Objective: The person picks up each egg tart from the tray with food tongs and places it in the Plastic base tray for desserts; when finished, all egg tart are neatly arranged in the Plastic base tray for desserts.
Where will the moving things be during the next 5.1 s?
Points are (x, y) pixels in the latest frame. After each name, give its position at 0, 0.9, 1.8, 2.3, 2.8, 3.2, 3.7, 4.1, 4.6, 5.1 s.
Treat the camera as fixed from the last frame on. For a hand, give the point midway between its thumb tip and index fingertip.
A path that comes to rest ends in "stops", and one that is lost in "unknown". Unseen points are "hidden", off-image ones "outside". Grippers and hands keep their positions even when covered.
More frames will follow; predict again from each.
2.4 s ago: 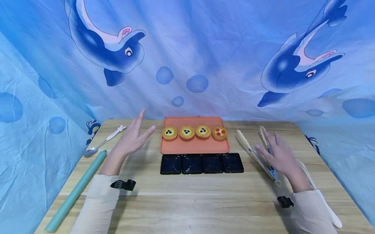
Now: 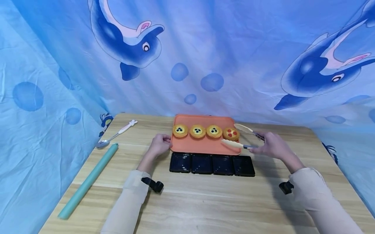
metal food tongs with cream tips: (251, 141) (251, 138) (272, 153) (273, 168) (269, 170) (272, 164) (257, 142) (238, 132) (233, 137) (234, 136)
egg tart with red fruit: (231, 134) (232, 133) (247, 145) (247, 161) (245, 163) stops
right hand: (250, 142) (251, 139) (276, 155) (275, 170) (272, 172) (275, 165) (259, 143) (238, 133) (232, 137) (233, 136)

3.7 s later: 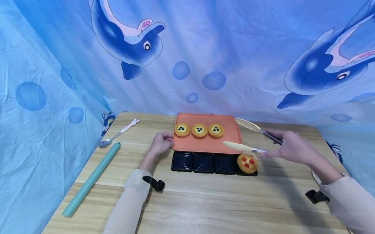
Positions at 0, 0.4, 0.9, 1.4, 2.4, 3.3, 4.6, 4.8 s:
metal food tongs with cream tips: (260, 142) (240, 131) (235, 136) (236, 135) (257, 150) (249, 165) (234, 135) (226, 134)
egg tart with blueberries: (216, 131) (216, 131) (216, 131) (217, 130) (231, 144) (225, 161) stops
right hand: (262, 142) (240, 132) (234, 137) (235, 135) (259, 152) (250, 167) (235, 137) (225, 134)

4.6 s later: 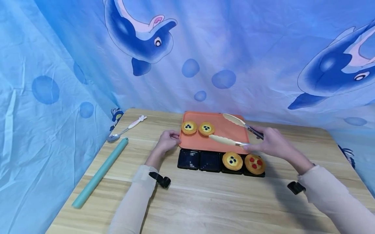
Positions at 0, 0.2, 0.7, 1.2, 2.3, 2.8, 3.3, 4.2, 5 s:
metal food tongs with cream tips: (243, 135) (235, 133) (225, 134) (226, 132) (245, 142) (237, 158) (234, 159) (235, 143) (210, 126)
egg tart with blueberries: (206, 129) (206, 129) (206, 129) (208, 128) (220, 136) (212, 156) (210, 158) stops
right hand: (244, 137) (234, 134) (223, 135) (225, 134) (245, 143) (235, 159) (232, 160) (235, 144) (208, 126)

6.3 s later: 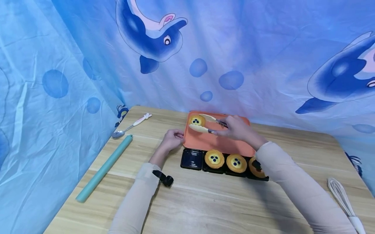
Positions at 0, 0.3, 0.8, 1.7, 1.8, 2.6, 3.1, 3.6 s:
metal food tongs with cream tips: (214, 126) (220, 127) (218, 151) (214, 157) (214, 156) (268, 141) (280, 147) (281, 149)
egg tart with blueberries: (197, 122) (198, 122) (194, 148) (193, 156) stops
right hand: (213, 132) (217, 131) (218, 153) (213, 158) (213, 157) (269, 143) (282, 154) (282, 157)

